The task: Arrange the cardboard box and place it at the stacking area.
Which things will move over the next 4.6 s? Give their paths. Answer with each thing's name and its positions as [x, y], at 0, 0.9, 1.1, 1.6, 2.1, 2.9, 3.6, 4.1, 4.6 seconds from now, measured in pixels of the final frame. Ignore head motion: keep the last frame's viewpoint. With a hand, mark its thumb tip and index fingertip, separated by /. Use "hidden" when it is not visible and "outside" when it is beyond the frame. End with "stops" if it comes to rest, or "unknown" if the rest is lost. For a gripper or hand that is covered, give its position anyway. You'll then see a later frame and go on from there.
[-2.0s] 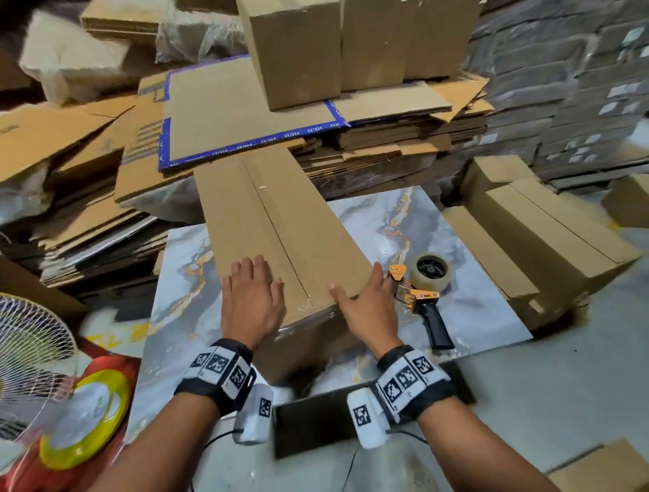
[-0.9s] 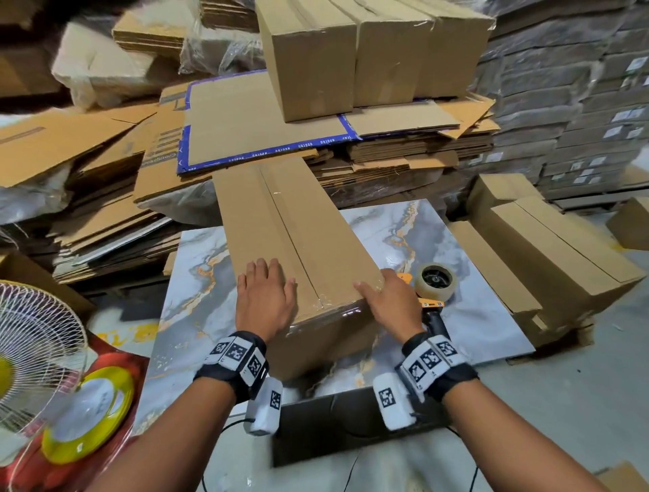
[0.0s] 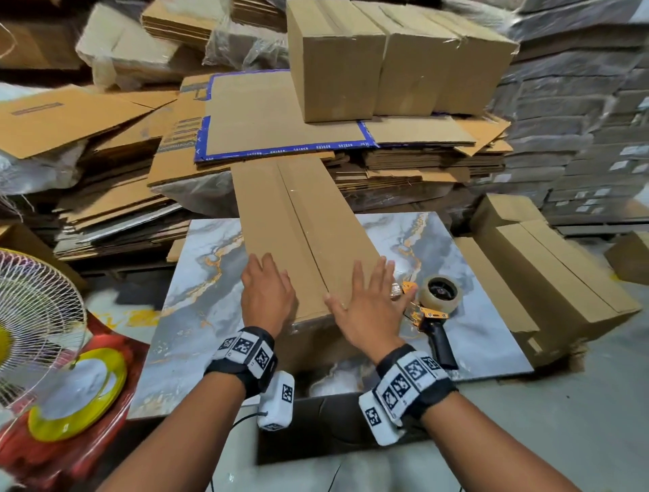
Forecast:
left hand: [281, 274]/[270, 262] [286, 272]/[272, 272] [291, 271]/[272, 274] [310, 270]/[274, 249] [227, 279]/[229, 275] [212, 274]/[209, 274] [292, 277]/[267, 264] [271, 347]/[274, 302] [283, 337]/[278, 302]
right hand: [331, 290]/[361, 259] [383, 280]/[394, 255] [370, 274]/[361, 262] [357, 269]/[337, 254] [347, 268]/[334, 261] [347, 267]/[336, 260] [337, 285]/[318, 274] [341, 299]/[325, 288] [336, 300]/[326, 288]

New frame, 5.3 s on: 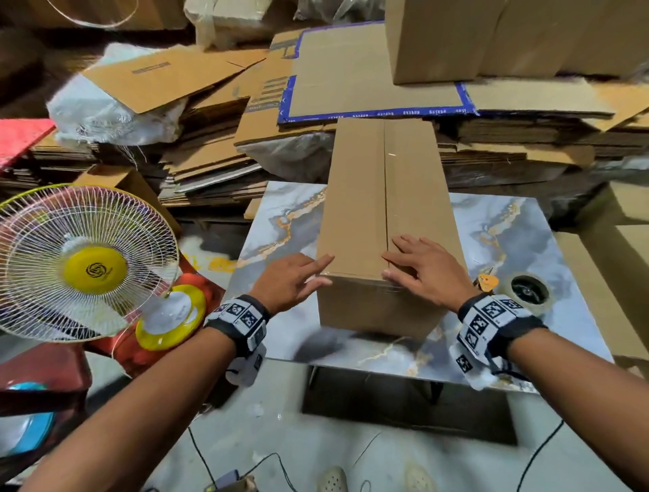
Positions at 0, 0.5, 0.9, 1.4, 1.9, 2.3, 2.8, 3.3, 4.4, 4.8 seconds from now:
long brown cardboard box: [386, 221] [387, 221] [387, 222] [388, 220] [386, 221] [385, 222] [387, 225] [387, 224] [392, 225] [399, 226]
left hand: [326, 272]/[330, 252] [330, 277]/[329, 258] [355, 275]/[351, 250] [350, 281]/[354, 252] [363, 277]/[352, 255] [364, 279]/[353, 254] [375, 280]/[362, 250] [372, 293]/[363, 250] [382, 300]/[362, 253] [414, 288]/[381, 237]
right hand: [385, 270]/[382, 255] [384, 269]/[382, 257] [389, 262]/[381, 255] [389, 259]/[381, 254] [379, 282]/[381, 252] [378, 278]/[382, 253] [378, 282]/[382, 252] [392, 289]/[388, 251] [425, 288]/[409, 257] [439, 287]/[415, 258]

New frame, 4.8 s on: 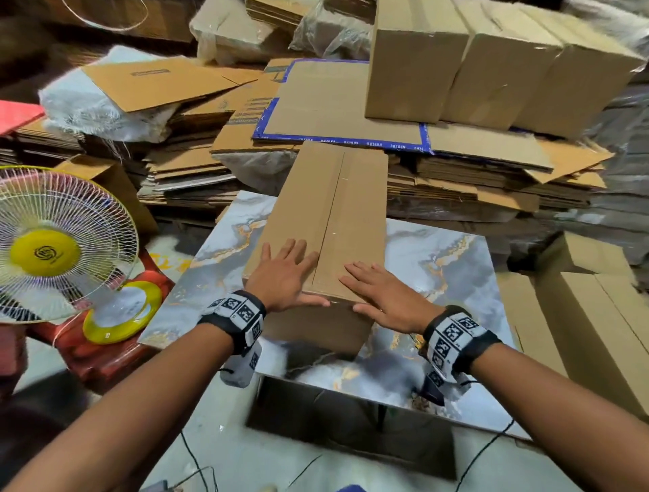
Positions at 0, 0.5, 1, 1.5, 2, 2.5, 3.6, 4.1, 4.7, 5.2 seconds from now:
long brown cardboard box: [327, 241] [327, 240] [331, 241] [330, 240] [329, 240] [329, 232] [327, 232] [322, 236] [319, 231] [324, 51]
left hand: [330, 300]/[315, 251] [331, 302]/[315, 253] [331, 302]/[314, 252] [329, 300]/[313, 254] [330, 301]/[312, 253] [329, 300]/[310, 256] [331, 297]/[309, 260] [324, 270]/[307, 246] [274, 281]/[259, 260] [265, 173]/[244, 149]
right hand: [351, 301]/[340, 273] [372, 319]/[345, 277] [362, 302]/[347, 282] [361, 304]/[346, 281] [359, 304]/[345, 282] [335, 280]/[338, 254] [364, 284]/[385, 284] [381, 287]/[387, 277] [351, 299]/[379, 300] [344, 219]/[425, 165]

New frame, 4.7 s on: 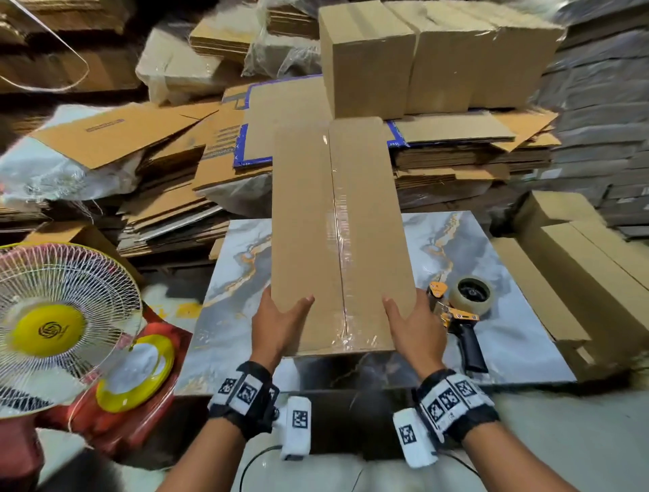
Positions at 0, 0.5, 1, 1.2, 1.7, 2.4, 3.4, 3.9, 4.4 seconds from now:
long brown cardboard box: [340, 238] [323, 80] outside outside [278, 18] [291, 67] hidden hidden hidden
long brown cardboard box: [540, 292] [540, 292] [540, 292] [540, 292] [540, 292] [540, 292] [540, 292] [540, 292] [559, 276]
left hand: [311, 296]/[287, 280] [295, 193]/[261, 177] [251, 1]/outside outside [244, 12]/[234, 9] [284, 56]/[272, 20] [634, 257]/[621, 222] [630, 299]/[607, 277] [580, 292]/[558, 289]
right hand: [387, 294]/[410, 290] [377, 220]/[435, 155] [361, 83]/outside [322, 47]/outside [303, 31]/outside [313, 52]/[324, 11] outside outside [643, 307]/[645, 302]

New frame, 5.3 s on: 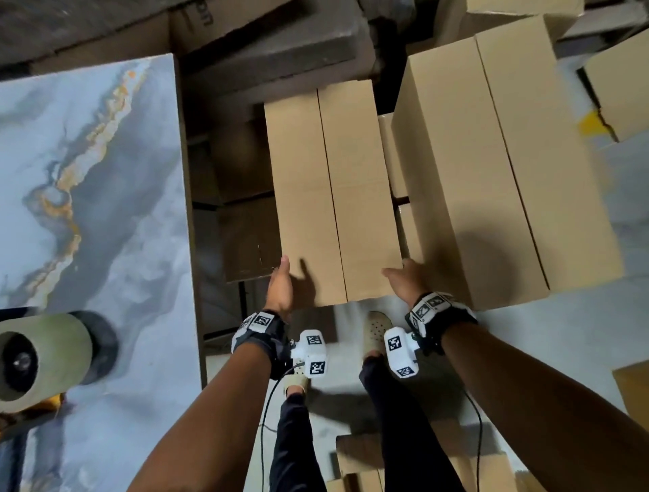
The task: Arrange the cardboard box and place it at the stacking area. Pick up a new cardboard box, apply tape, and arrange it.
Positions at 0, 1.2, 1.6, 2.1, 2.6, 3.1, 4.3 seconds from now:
long brown cardboard box: [333, 195] [363, 266] [373, 262] hidden outside outside outside
left hand: [284, 254]/[293, 268] [214, 357]/[171, 300] unknown
right hand: [378, 268]/[397, 269] [450, 415]/[509, 468] unknown

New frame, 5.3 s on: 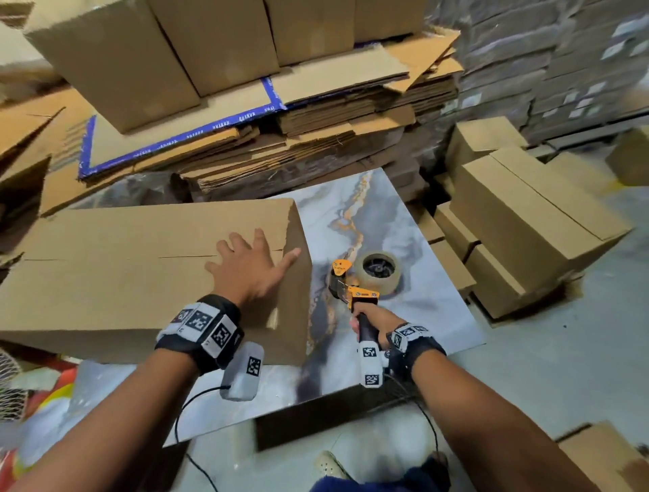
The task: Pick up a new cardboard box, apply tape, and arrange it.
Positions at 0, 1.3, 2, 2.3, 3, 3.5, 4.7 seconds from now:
long brown cardboard box: [157, 276] [255, 289] [255, 289] [255, 289] [255, 289] [255, 289] [254, 281]
orange and black tape dispenser: [363, 284] [281, 169] [78, 238] [78, 247] [94, 264] [140, 263] [118, 240]
left hand: [296, 247]/[257, 229] [224, 215]/[245, 213] [60, 293]/[72, 284] [64, 308]/[69, 284] [71, 317]/[80, 315] [97, 314]/[89, 311] [81, 282]/[98, 276]
right hand: [355, 315]/[358, 319] [323, 204]/[335, 205] [109, 263]/[137, 259] [107, 268]/[124, 265] [104, 279]/[145, 266] [160, 280]/[169, 270] [143, 262]/[152, 260]

